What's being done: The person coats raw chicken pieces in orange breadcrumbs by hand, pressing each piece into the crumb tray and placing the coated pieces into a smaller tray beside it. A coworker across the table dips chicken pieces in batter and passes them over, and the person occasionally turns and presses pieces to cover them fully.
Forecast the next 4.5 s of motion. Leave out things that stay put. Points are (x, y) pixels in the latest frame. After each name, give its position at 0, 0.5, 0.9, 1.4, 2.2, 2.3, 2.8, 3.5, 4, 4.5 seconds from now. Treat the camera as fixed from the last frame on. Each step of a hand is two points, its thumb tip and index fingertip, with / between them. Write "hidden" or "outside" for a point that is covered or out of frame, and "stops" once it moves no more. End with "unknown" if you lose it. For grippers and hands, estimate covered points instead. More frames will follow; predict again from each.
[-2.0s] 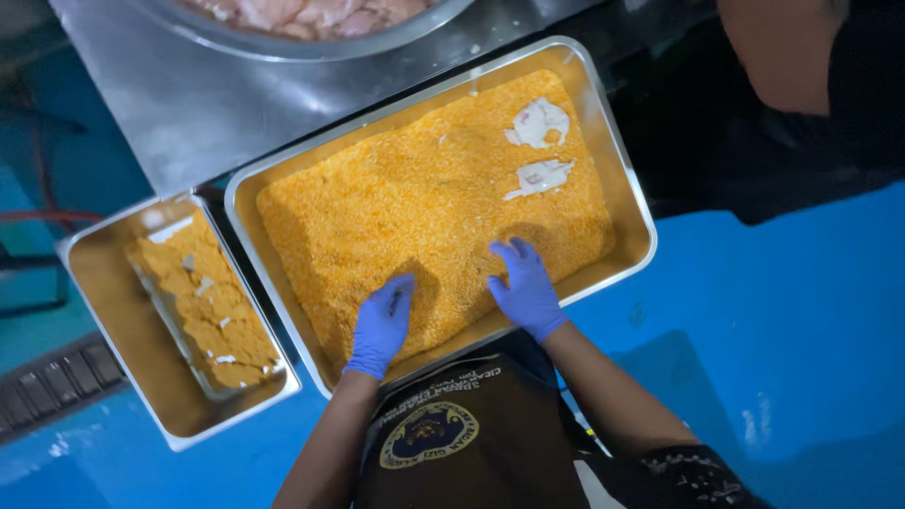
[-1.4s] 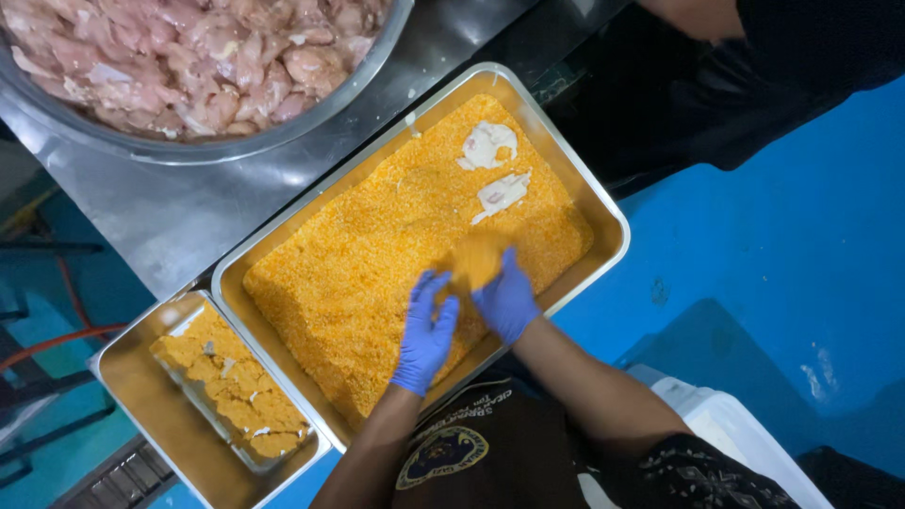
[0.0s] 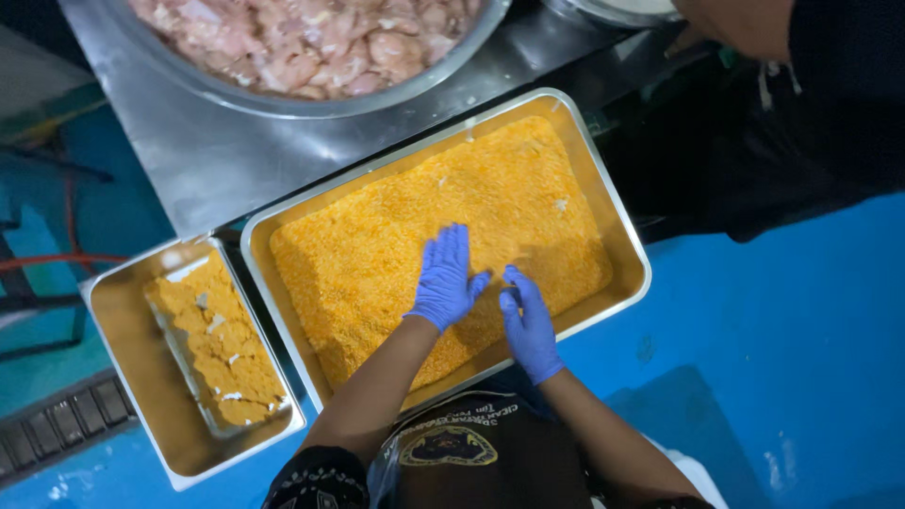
orange breadcrumbs: (438, 247) (438, 247) (438, 247) (422, 243) (414, 249) (414, 249) (414, 249) (414, 249) (424, 296) (457, 207)
left hand: (488, 277)/(462, 229) (438, 282)/(410, 239) (422, 274)/(409, 237) (399, 233)/(395, 213) (386, 298)/(356, 257) (394, 308)/(366, 267) (374, 328)/(347, 291) (368, 381)/(347, 349) (395, 333)/(396, 305) (368, 340)/(368, 327)
right hand: (505, 297)/(510, 272) (438, 222)/(447, 176) (437, 262)/(447, 227) (444, 238)/(430, 235) (520, 293)/(534, 262) (536, 257)/(535, 247) (435, 324)/(431, 306) (383, 368)/(381, 339) (425, 272)/(414, 272) (443, 214)/(458, 205)

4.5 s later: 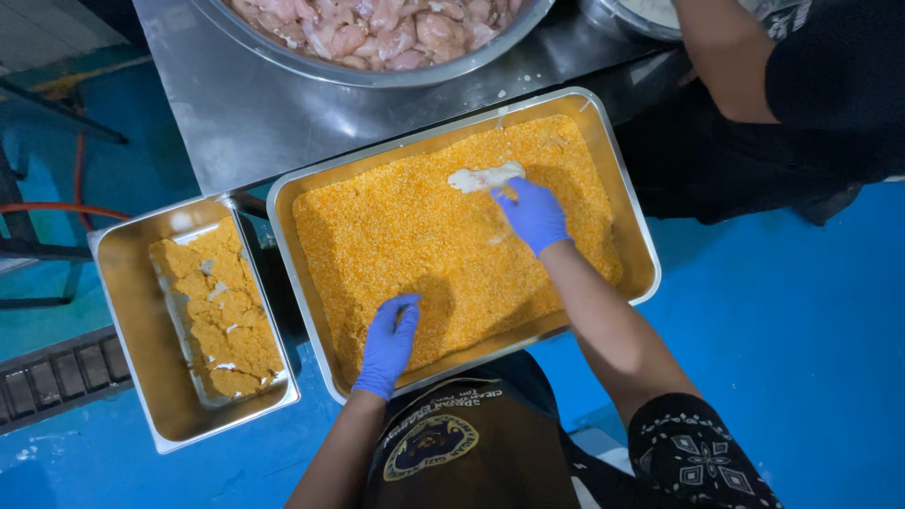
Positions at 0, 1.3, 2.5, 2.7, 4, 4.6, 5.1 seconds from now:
orange breadcrumbs: (503, 195) (502, 206) (448, 231) stops
left hand: (414, 311)/(414, 299) (403, 279)/(402, 257) (412, 319)/(387, 273) (430, 320)/(406, 276) (443, 326)/(439, 293) (414, 315)/(411, 302) (416, 340)/(393, 307)
right hand: (496, 199)/(508, 192) (484, 209)/(482, 202) (514, 273)/(542, 246) (481, 294)/(490, 263) (537, 205)/(534, 186) (457, 322)/(458, 301) (444, 320)/(451, 292)

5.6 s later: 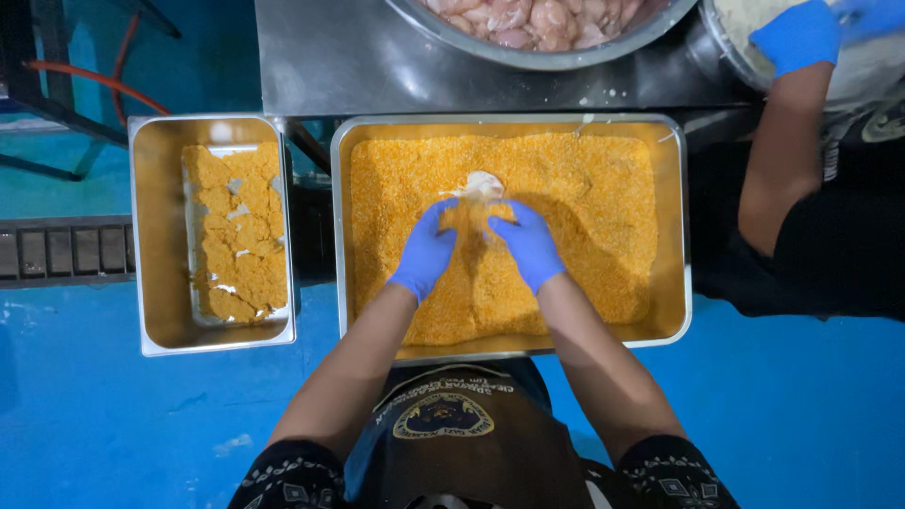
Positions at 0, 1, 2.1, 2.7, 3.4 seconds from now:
orange breadcrumbs: (474, 218) (514, 223) (487, 203) (516, 234) (516, 234)
left hand: (452, 237)/(456, 209) (449, 312)/(440, 274) (466, 214)/(466, 188) (445, 292)/(442, 271) (436, 296)/(437, 251)
right hand: (490, 222)/(486, 208) (462, 328)/(458, 283) (517, 193)/(512, 177) (453, 223)/(478, 172) (459, 316)/(448, 270)

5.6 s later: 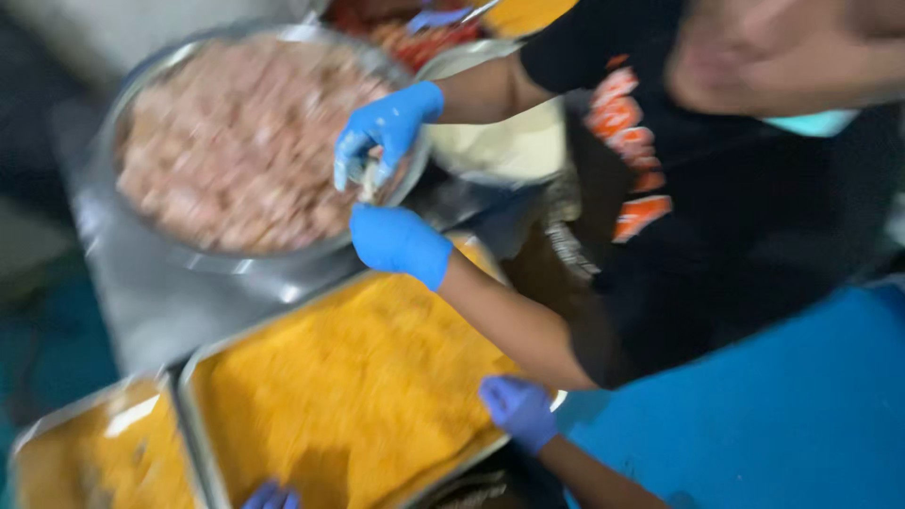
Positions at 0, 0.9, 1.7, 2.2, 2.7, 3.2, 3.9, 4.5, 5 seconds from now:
orange breadcrumbs: (353, 396) (353, 396) (301, 402) (362, 375) (276, 428) (321, 395) (321, 395) (231, 422) (322, 401)
left hand: (289, 479)/(281, 468) outside/(283, 505) (289, 419)/(287, 399) (311, 483)/(300, 469) (273, 451)/(273, 433) (263, 485)/(260, 469) (336, 502)/(327, 482) (261, 422)/(254, 406) (354, 479)/(360, 455)
right hand: (476, 384)/(477, 381) (405, 451)/(421, 408) (299, 393)/(297, 382) (343, 487)/(335, 459) (293, 428)/(285, 412) (293, 489)/(284, 435) (346, 475)/(356, 433) (251, 412)/(250, 394) (370, 487)/(364, 468)

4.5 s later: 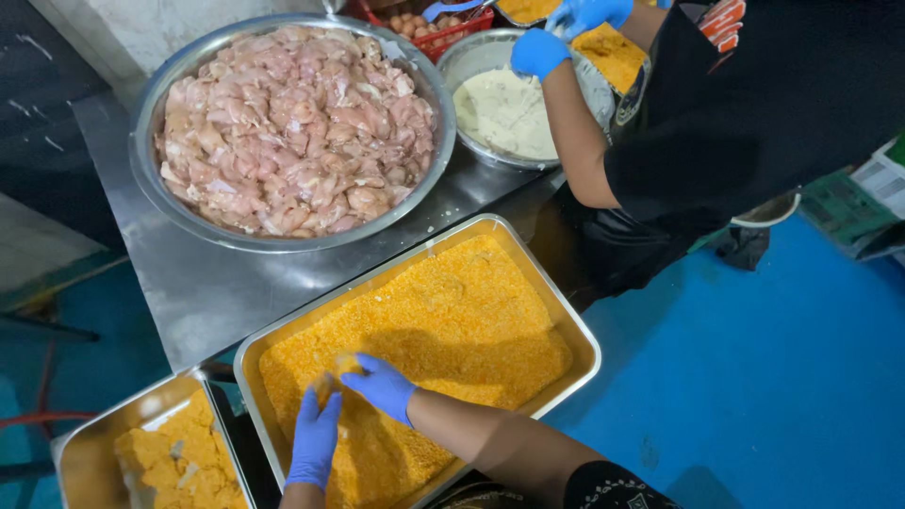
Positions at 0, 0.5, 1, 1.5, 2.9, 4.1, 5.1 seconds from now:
orange breadcrumbs: (334, 379) (413, 358) (413, 358) (413, 358) (413, 358) (393, 344) (438, 430)
left hand: (338, 390)/(327, 378) (427, 442)/(430, 418) (394, 433)/(394, 434) (392, 471)/(388, 463) (380, 412)/(371, 398) (376, 364)/(370, 345) (420, 429)/(417, 412)
right hand: (338, 377)/(332, 361) (445, 447)/(436, 431) (460, 421)/(447, 409) (488, 404)/(487, 388) (442, 388)/(441, 364) (408, 316)/(402, 305) (439, 389)/(426, 401)

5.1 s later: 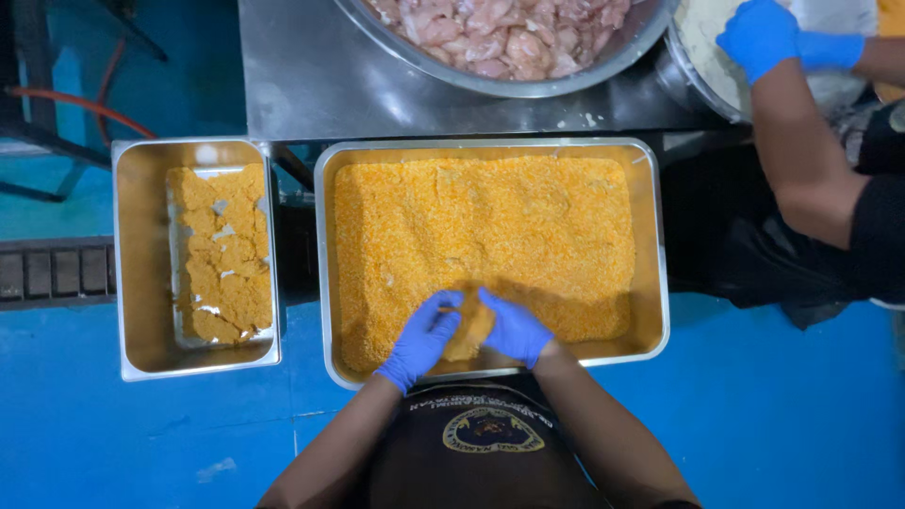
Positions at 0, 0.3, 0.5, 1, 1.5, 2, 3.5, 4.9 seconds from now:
orange breadcrumbs: (468, 328) (477, 215) (439, 235) (444, 205) (485, 255) (485, 255) (485, 255) (567, 293)
left hand: (452, 318)/(454, 302) (421, 323)/(419, 316) (413, 332)/(410, 325) (403, 320)/(388, 298) (429, 323)/(417, 287) (472, 309)/(465, 258) (403, 322)/(365, 286) (554, 276)/(562, 268)
right hand: (484, 293)/(465, 295) (485, 203)/(473, 199) (431, 233)/(424, 226) (435, 209)/(426, 194) (450, 317)/(451, 290) (536, 322)/(545, 303) (504, 328)/(508, 319) (580, 285)/(571, 272)

